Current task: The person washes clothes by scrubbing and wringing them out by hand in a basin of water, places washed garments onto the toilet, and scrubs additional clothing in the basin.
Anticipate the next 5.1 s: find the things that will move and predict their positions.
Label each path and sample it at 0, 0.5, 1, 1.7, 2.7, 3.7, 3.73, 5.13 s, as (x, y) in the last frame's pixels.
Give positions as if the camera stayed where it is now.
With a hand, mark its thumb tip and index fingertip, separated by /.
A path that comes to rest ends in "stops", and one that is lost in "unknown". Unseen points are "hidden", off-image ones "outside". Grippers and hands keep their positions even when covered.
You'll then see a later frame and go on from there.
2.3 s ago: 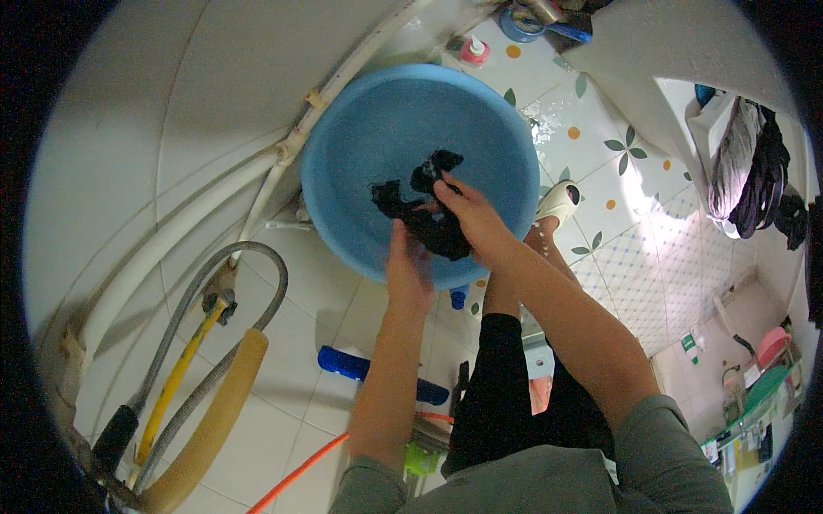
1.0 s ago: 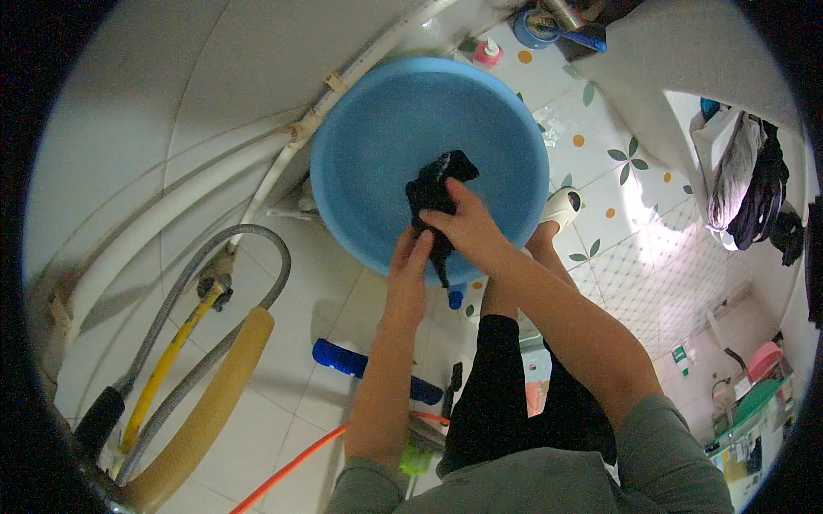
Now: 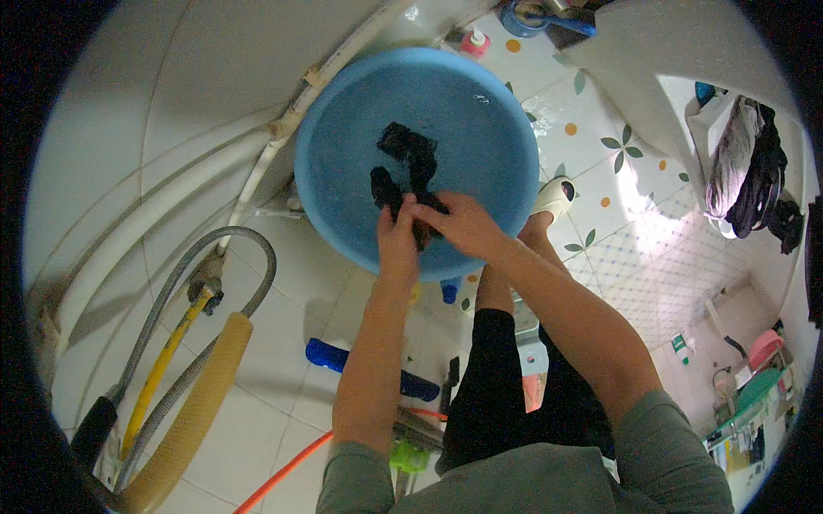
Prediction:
black socks with white lettering: (414, 173) (415, 168) (410, 169) (411, 175) (425, 188) (422, 176) (419, 171) (416, 186)
left hand: (407, 195)/(412, 197) (423, 194)/(422, 196) (406, 194)/(409, 197) (416, 200)/(417, 190) (379, 159)/(405, 149) (391, 149)/(383, 141) (384, 150)/(376, 141) (385, 222)/(369, 207)
right hand: (423, 205)/(434, 211) (453, 209)/(454, 205) (445, 201)/(449, 188) (442, 194)/(448, 190) (466, 283)/(477, 265) (465, 256)/(471, 237) (463, 250)/(467, 228) (446, 195)/(454, 177)

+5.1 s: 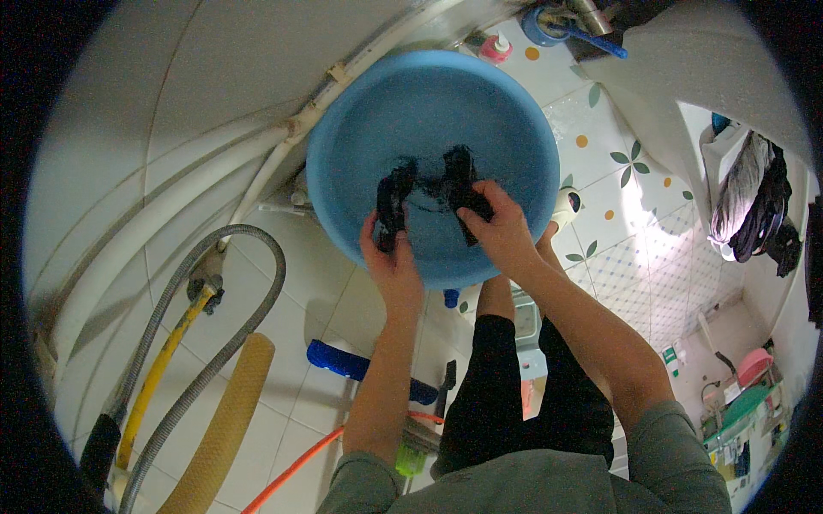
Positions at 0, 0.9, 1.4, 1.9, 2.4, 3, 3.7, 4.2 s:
black socks with white lettering: (435, 190) (441, 194) (405, 217) (404, 170) (422, 182) (446, 243) (389, 176) (471, 233)
left hand: (400, 225)/(384, 209) (442, 232)/(447, 221) (399, 243)/(399, 218) (432, 198)/(425, 191) (449, 194)/(455, 190) (406, 160)/(414, 158) (434, 215)/(386, 189) (427, 189)/(427, 171)
right hand: (465, 202)/(473, 184) (446, 215)/(453, 205) (430, 249)/(434, 216) (438, 199)/(445, 195) (450, 199)/(459, 190) (485, 319)/(487, 300) (458, 205)/(460, 188) (547, 295)/(543, 270)

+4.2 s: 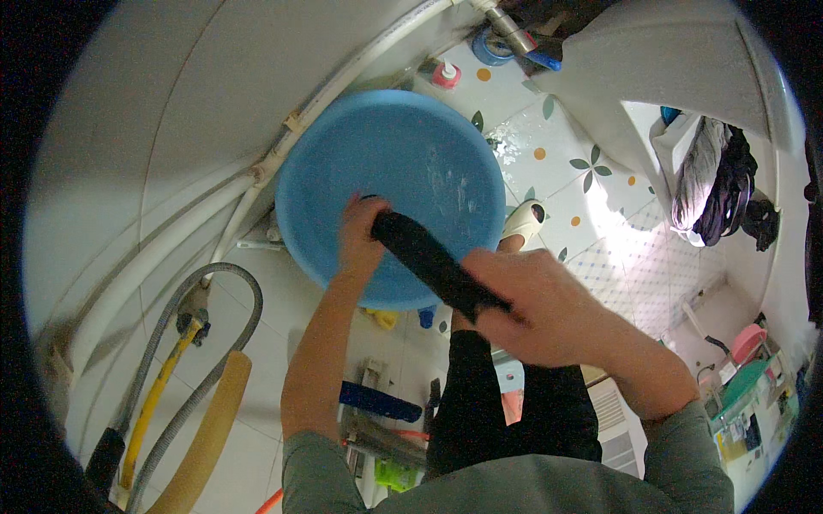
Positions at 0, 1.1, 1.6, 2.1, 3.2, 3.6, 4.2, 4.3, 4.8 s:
black socks with white lettering: (424, 257) (404, 247) (378, 251) (377, 281) (383, 289) (387, 285) (491, 361) (487, 377) (423, 313)
left hand: (388, 219)/(386, 202) (373, 245)/(431, 243) (378, 267)/(391, 276) (395, 296)/(375, 258) (378, 294)/(367, 255) (377, 295)/(386, 265) (493, 362)/(499, 358) (500, 354)/(501, 349) (437, 318)/(403, 275)
right hand: (485, 305)/(481, 284) (419, 313)/(404, 281) (438, 282)/(406, 240) (404, 264)/(392, 249) (411, 284)/(407, 271) (405, 293)/(405, 283) (499, 318)/(462, 340) (502, 305)/(471, 315) (456, 293)/(441, 274)

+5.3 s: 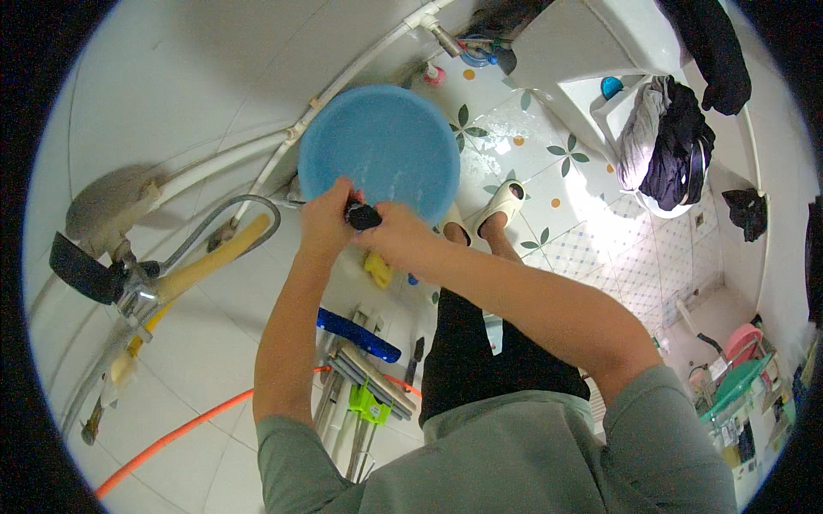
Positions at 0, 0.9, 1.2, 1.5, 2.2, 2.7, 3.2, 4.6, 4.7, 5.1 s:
black socks with white lettering: (361, 216) (569, 243) (618, 330) (607, 329) (646, 403) (639, 375) (767, 380) (701, 8) stops
left hand: (360, 201)/(350, 192) (457, 310)/(456, 276) (442, 318)/(442, 287) (479, 332)/(482, 301) (641, 426)/(664, 374) (618, 375)/(634, 310) (630, 402)/(676, 322) (437, 307)/(423, 293) (433, 321)/(420, 309) (395, 282)/(395, 267)
right hand: (350, 234)/(361, 231) (584, 271)/(573, 275) (620, 334)/(605, 341) (590, 337)/(578, 342) (672, 379)/(659, 349) (722, 328)/(711, 295) (707, 416)/(741, 360) (706, 110)/(711, 81) (693, 162)/(697, 137) (657, 269)/(660, 255)

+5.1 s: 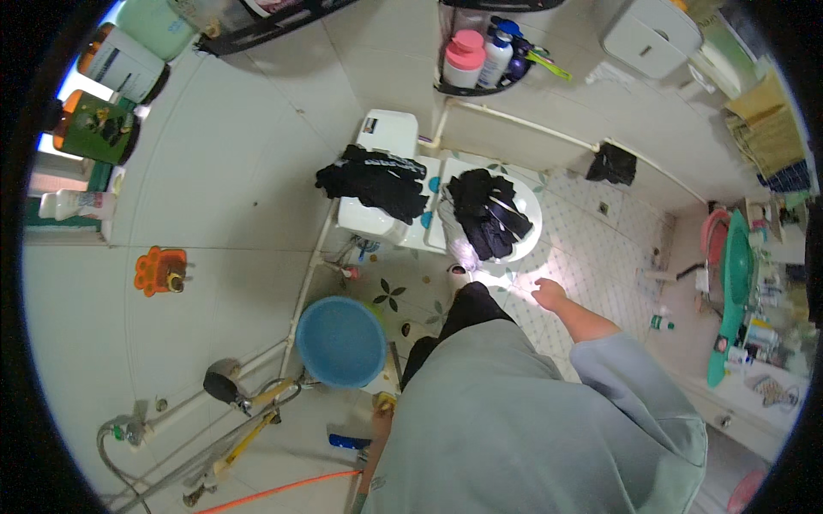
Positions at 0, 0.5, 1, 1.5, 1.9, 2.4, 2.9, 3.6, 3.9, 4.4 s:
black garment with white stripes: (492, 206) (492, 206) (492, 206) (502, 199) (550, 207) (420, 346) (340, 346) (340, 334) (337, 334) (337, 346)
left hand: (382, 398)/(380, 390) (383, 413)/(379, 409) (420, 397)/(415, 393) (416, 391)/(412, 387) (428, 363)/(425, 361) (400, 344)/(412, 332) (337, 359)/(336, 355) (358, 351)/(339, 342) (362, 348)/(345, 348) (333, 358)/(342, 346)
right hand: (530, 289)/(533, 278) (493, 270)/(498, 253) (467, 227)/(473, 203) (529, 205)/(533, 191) (581, 207)/(567, 208) (439, 349)/(432, 346) (351, 354)/(345, 323) (354, 344)/(346, 331) (346, 330)/(342, 318) (336, 363)/(337, 353)

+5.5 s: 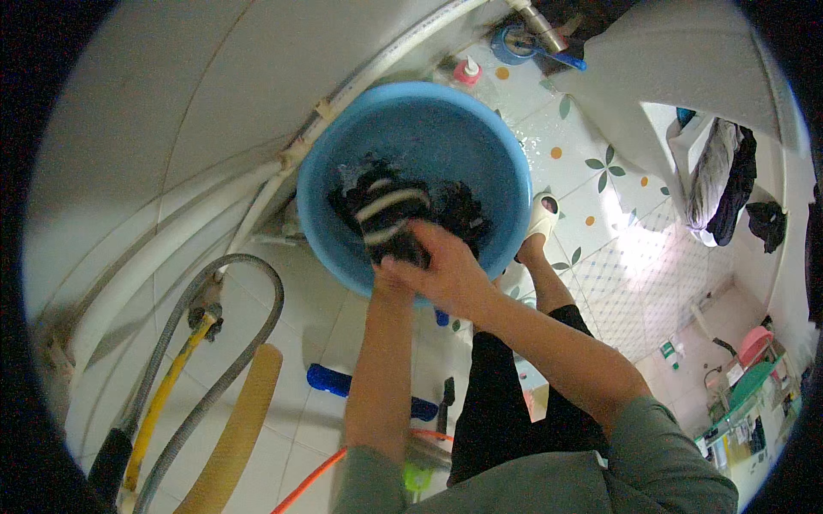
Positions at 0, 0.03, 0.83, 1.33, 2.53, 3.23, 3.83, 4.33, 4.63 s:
black garment with white stripes: (396, 215) (395, 221) (409, 193) (405, 222) (412, 206) (425, 181) (417, 200) (400, 211) (410, 198)
left hand: (362, 217)/(399, 193) (363, 220)/(398, 197) (376, 223)/(354, 222) (358, 233)/(382, 211) (364, 218)/(384, 204) (374, 213)/(399, 201) (402, 236)/(416, 223) (349, 205)/(380, 185) (384, 232)/(395, 221)
right hand: (391, 261)/(398, 230) (388, 269)/(397, 241) (410, 178)/(416, 141) (364, 256)/(377, 232) (384, 222)/(387, 203) (407, 177)/(416, 147) (404, 206)/(418, 183) (378, 260)/(377, 227) (396, 206)/(395, 184)

